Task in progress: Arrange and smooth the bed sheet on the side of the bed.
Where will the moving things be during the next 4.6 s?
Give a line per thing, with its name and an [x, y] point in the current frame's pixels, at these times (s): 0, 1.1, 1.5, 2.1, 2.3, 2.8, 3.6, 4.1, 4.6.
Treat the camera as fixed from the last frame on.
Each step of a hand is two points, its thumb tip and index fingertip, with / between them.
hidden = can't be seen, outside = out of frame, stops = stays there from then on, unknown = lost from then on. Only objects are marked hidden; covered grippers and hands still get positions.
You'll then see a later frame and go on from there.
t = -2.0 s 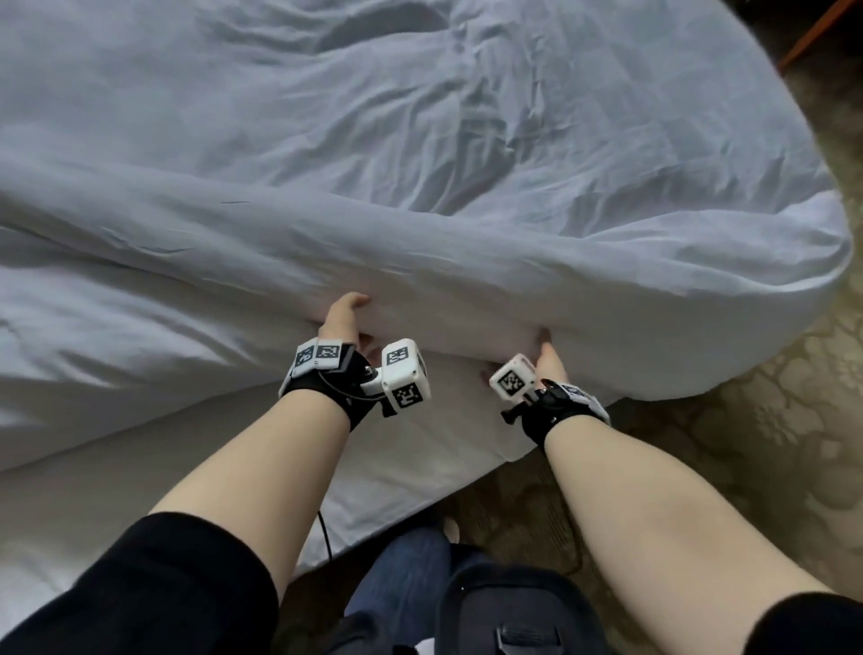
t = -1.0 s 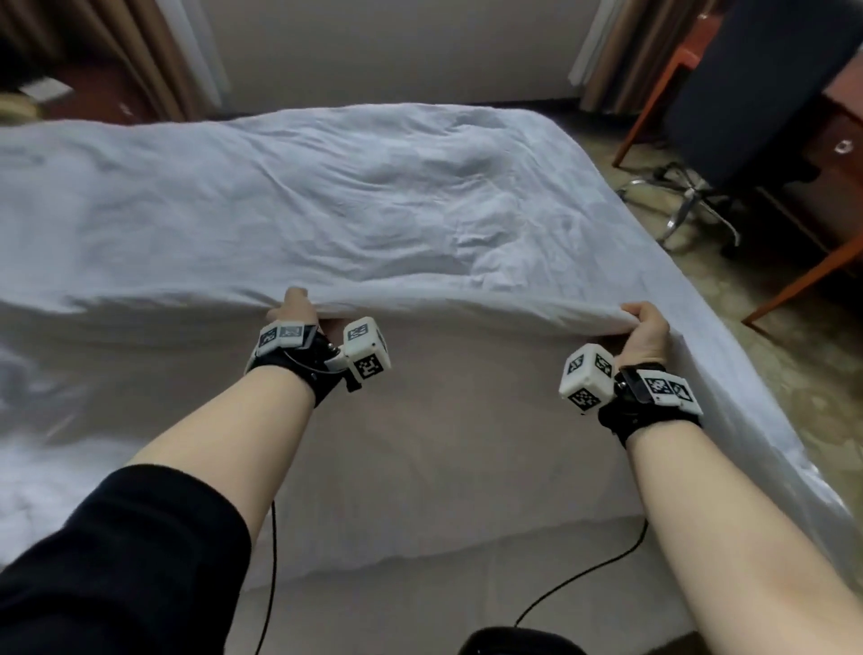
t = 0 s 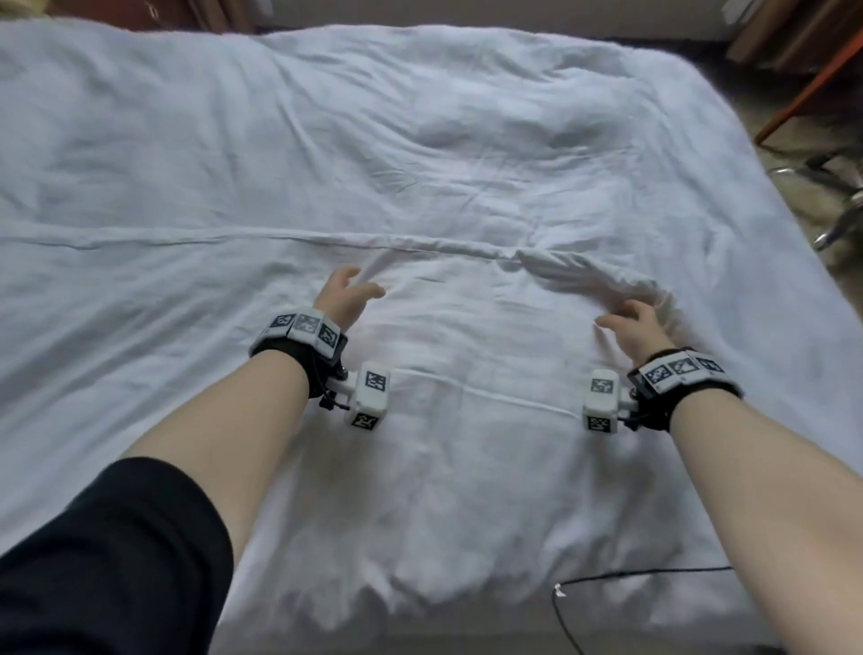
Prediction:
white duvet: [351, 257] [351, 257] [351, 257] [351, 257] [351, 257] [351, 257] outside outside outside
left hand: [394, 287]/[365, 279] outside outside outside outside outside outside outside outside
right hand: [596, 320]/[624, 310] outside outside outside outside outside outside outside outside

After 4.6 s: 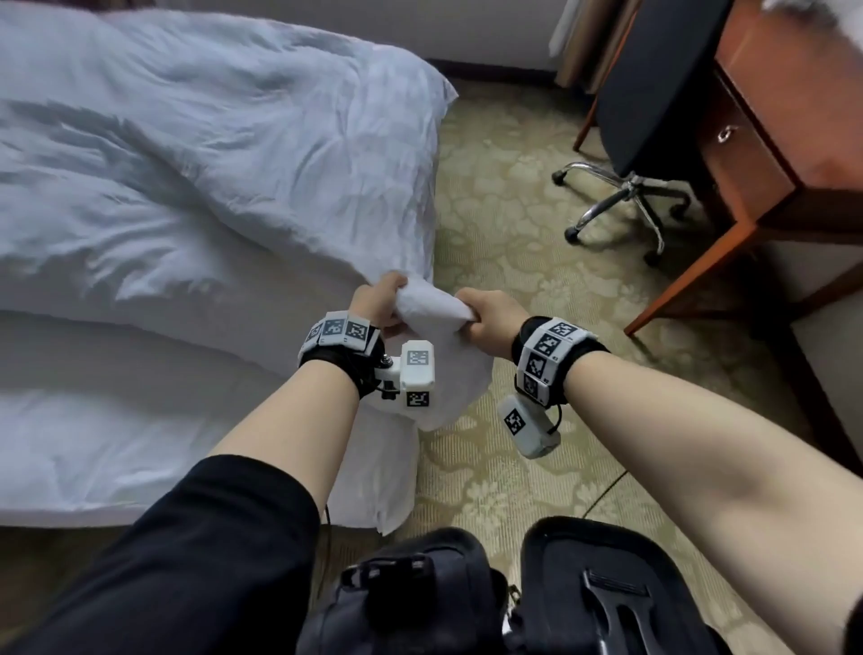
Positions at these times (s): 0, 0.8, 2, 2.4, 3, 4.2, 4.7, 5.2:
white duvet: [202, 176] [211, 148] [309, 136] [314, 207] [328, 224] hidden [356, 171] [333, 126]
left hand: [407, 277]/[408, 295] [470, 129]/[485, 141] [438, 220]/[438, 218] [442, 328]/[433, 360] [419, 353]/[420, 361] unknown
right hand: [465, 326]/[461, 318] [510, 154]/[495, 156] [484, 154]/[482, 156] [463, 207]/[461, 212] [455, 210]/[456, 213] unknown

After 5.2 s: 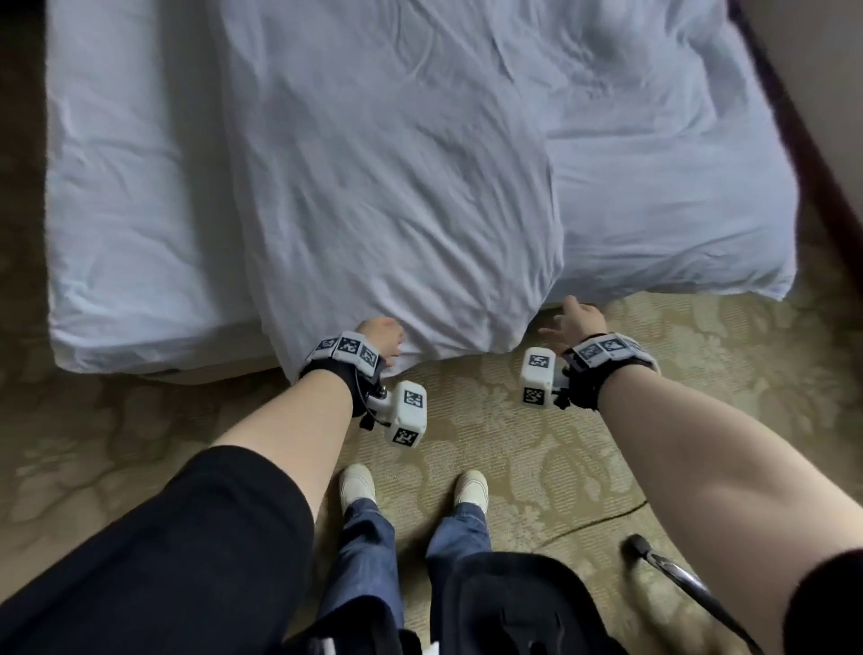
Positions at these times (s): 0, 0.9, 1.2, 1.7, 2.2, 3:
white duvet: [472, 135] [472, 135] [472, 135] [472, 135] [472, 135] [541, 214]
left hand: [400, 329]/[402, 328] [717, 282]/[723, 290] [790, 259]/[786, 267] outside/[858, 163] outside/[862, 146] [766, 258]/[763, 261]
right hand: [567, 297]/[557, 308] [808, 314]/[796, 321] [853, 288]/[844, 294] outside outside [809, 217]/[791, 214]

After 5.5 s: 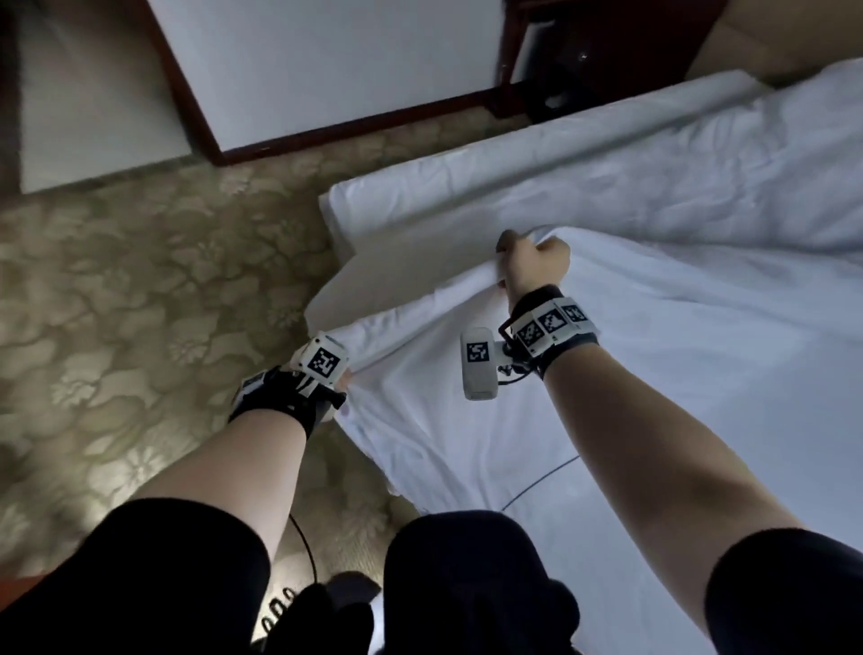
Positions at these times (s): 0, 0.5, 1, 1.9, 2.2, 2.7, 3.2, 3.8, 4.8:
white duvet: [661, 324] [561, 272] [505, 280] [522, 297] [782, 221] stops
right hand: [497, 245]/[507, 252] [385, 141]/[394, 152] [375, 230]/[379, 240] [353, 265]/[360, 269] [381, 279]/[381, 285] [473, 412]/[477, 414] outside outside outside

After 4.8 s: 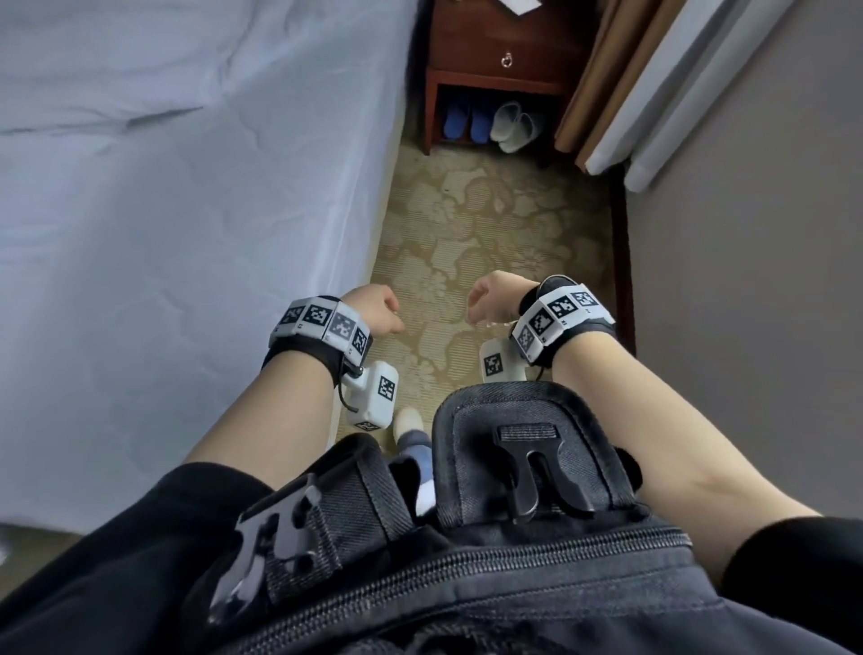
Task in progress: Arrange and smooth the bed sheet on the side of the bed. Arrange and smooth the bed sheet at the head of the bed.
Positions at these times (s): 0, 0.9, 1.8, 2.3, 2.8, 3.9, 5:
white duvet: [94, 74] [94, 74] [94, 74] [94, 74] [145, 41] outside outside
left hand: [406, 325]/[397, 308] [350, 55]/[339, 57] outside [216, 7]/[218, 25] [210, 40]/[231, 68] outside outside
right hand: [466, 317]/[470, 307] [400, 34]/[401, 37] outside outside [289, 30]/[309, 46] outside outside

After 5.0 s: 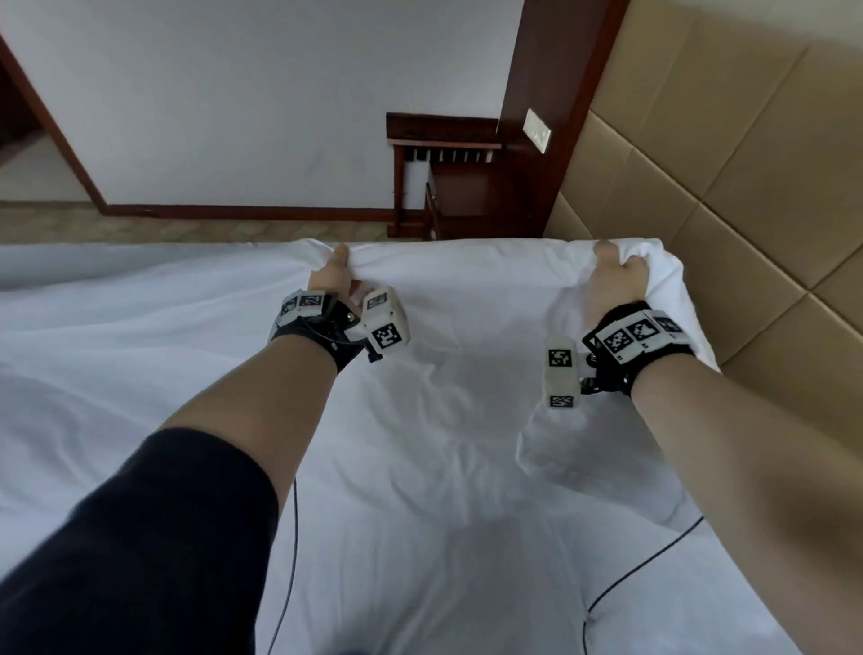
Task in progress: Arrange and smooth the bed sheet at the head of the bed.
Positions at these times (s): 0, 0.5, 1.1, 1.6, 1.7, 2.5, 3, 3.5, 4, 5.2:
white duvet: [405, 365] [435, 307] [405, 364] [421, 340] [415, 346] [460, 379] [501, 361] [593, 378] [567, 391] [522, 358]
left hand: [348, 240]/[361, 262] [376, 151]/[385, 164] [362, 298]/[343, 255] [470, 333]/[474, 290] [488, 352]/[497, 314] [617, 360]/[573, 364] [637, 283]/[585, 296] [715, 196]/[718, 182] [682, 280]/[670, 267] [654, 405]/[641, 365]
right hand: [600, 243]/[589, 254] [570, 124]/[586, 135] [517, 277]/[533, 241] [538, 266]/[542, 261] [533, 233]/[533, 228] [715, 414]/[745, 358] [745, 400]/[766, 383] [817, 369]/[803, 367] [740, 383]/[768, 406] [734, 403]/[726, 421]

